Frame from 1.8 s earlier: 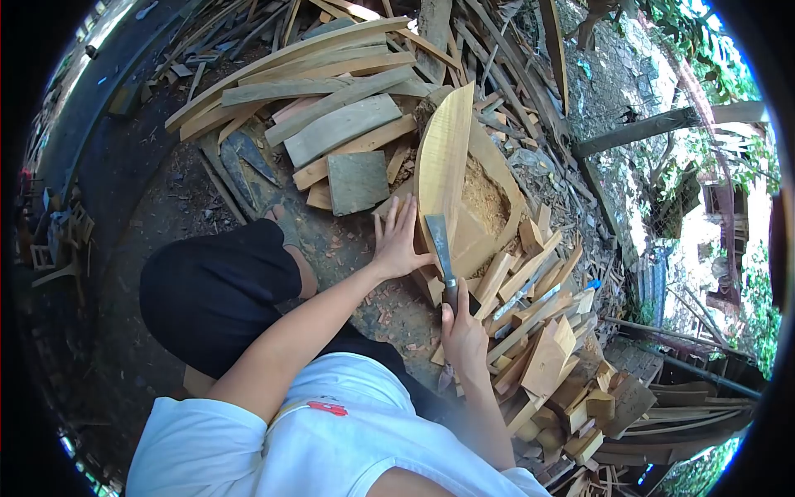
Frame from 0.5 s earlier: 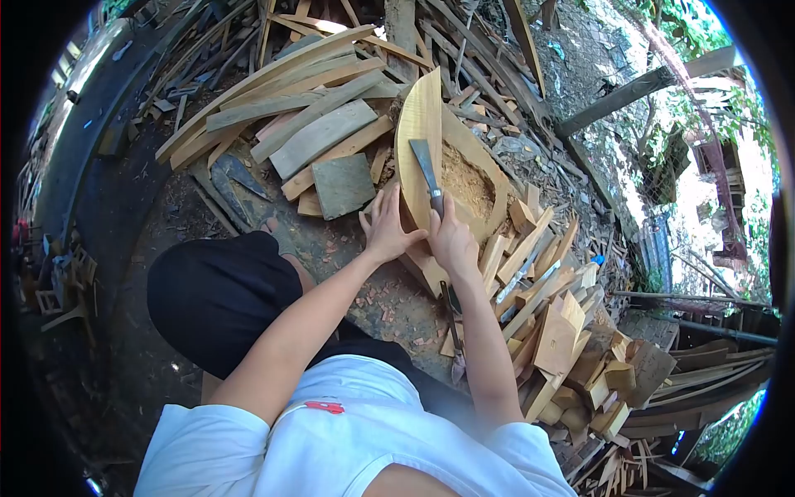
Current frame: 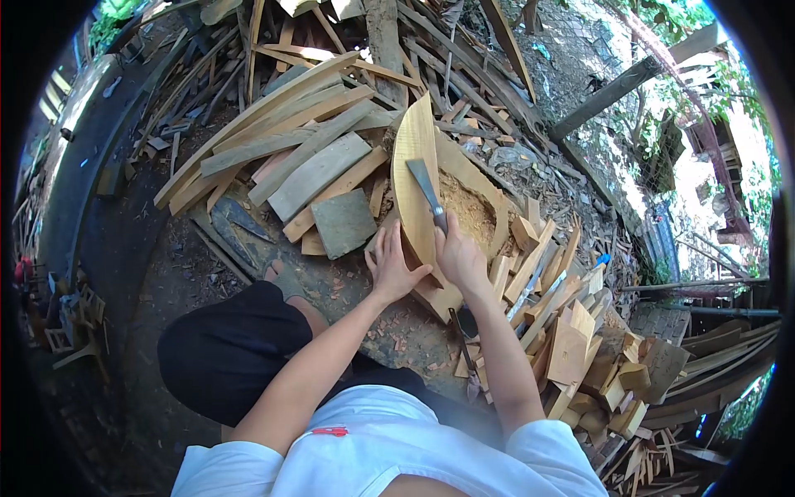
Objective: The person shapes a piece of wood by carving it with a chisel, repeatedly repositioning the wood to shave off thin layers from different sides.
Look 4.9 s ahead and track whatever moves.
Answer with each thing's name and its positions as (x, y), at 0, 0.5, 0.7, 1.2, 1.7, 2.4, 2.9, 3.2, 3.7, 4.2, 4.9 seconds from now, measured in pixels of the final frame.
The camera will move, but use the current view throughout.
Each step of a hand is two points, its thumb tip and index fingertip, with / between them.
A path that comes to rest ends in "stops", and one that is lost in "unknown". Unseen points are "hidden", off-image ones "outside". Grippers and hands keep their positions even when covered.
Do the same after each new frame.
curved pointed pale wood piece: (416, 180) (415, 177) (417, 187) (416, 176) (415, 174) (419, 182) (419, 183) (418, 183) (417, 185) (424, 180) (454, 237)
wide-bladed chisel with dark handle: (435, 206) (439, 228) (427, 157) (428, 201) (425, 201) (448, 266) (442, 168) (447, 184) (444, 193) (474, 353) (499, 362)
right hand: (436, 231)/(451, 212) (442, 258)/(458, 234) (429, 177)/(442, 170) (429, 227)/(444, 210) (424, 228)/(440, 208) (450, 297)/(463, 273) (441, 190)/(453, 184) (449, 210)/(460, 201) (443, 219)/(454, 207) (467, 379)/(480, 365) (492, 384)/(501, 372)

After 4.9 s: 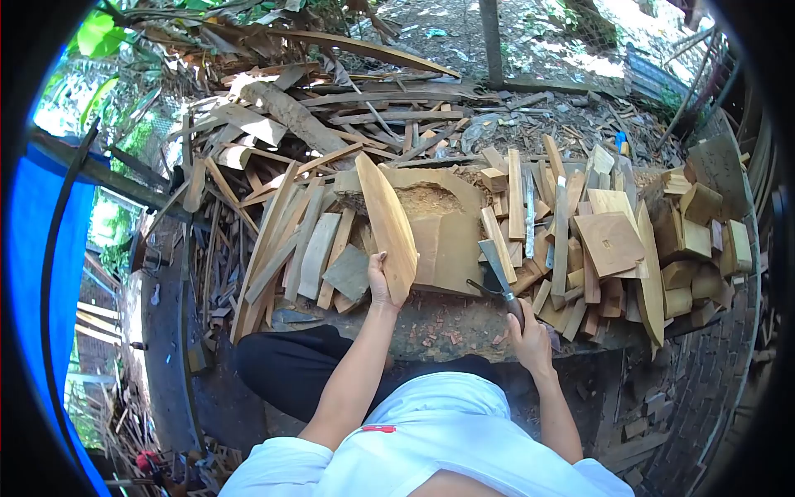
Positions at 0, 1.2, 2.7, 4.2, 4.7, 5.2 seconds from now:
wide-bladed chisel with dark handle: (507, 292) (485, 300) (432, 271) (425, 240) (420, 237) (424, 247)
left hand: (381, 248)/(398, 238) (420, 296)/(405, 296) (427, 291)/(417, 286) (405, 256)/(387, 245) stops
right hand: (511, 316)/(519, 301) (493, 324)/(500, 308) (444, 294)/(445, 265) (426, 249)/(406, 229) (426, 247)/(404, 230) (431, 259)/(408, 241)

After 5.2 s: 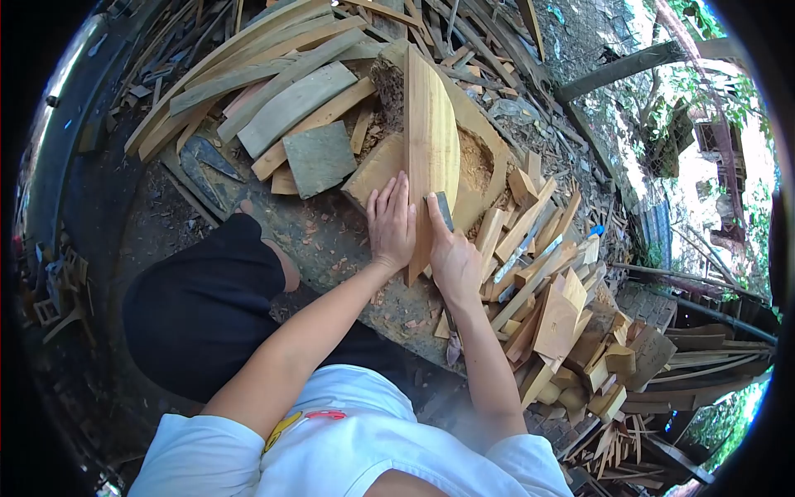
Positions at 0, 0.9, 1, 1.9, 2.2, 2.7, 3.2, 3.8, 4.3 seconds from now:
curved pointed pale wood piece: (430, 149) (426, 152) (426, 147) (428, 141) (423, 149) (422, 146) (422, 142) stops
wide-bladed chisel with dark handle: (447, 221) (455, 125) (455, 135) (446, 156) (442, 124) (441, 102) (441, 94) (436, 132) (436, 140)
left hand: (411, 206)/(402, 176) (416, 190)/(401, 161) stops
right hand: (442, 239)/(435, 199) (451, 145)/(443, 112) (452, 152)/(443, 118) (438, 173)/(430, 136) (437, 137)/(430, 105) (436, 119)/(428, 85) (438, 105)/(429, 75) (431, 142)/(422, 105) (430, 153)/(420, 114)

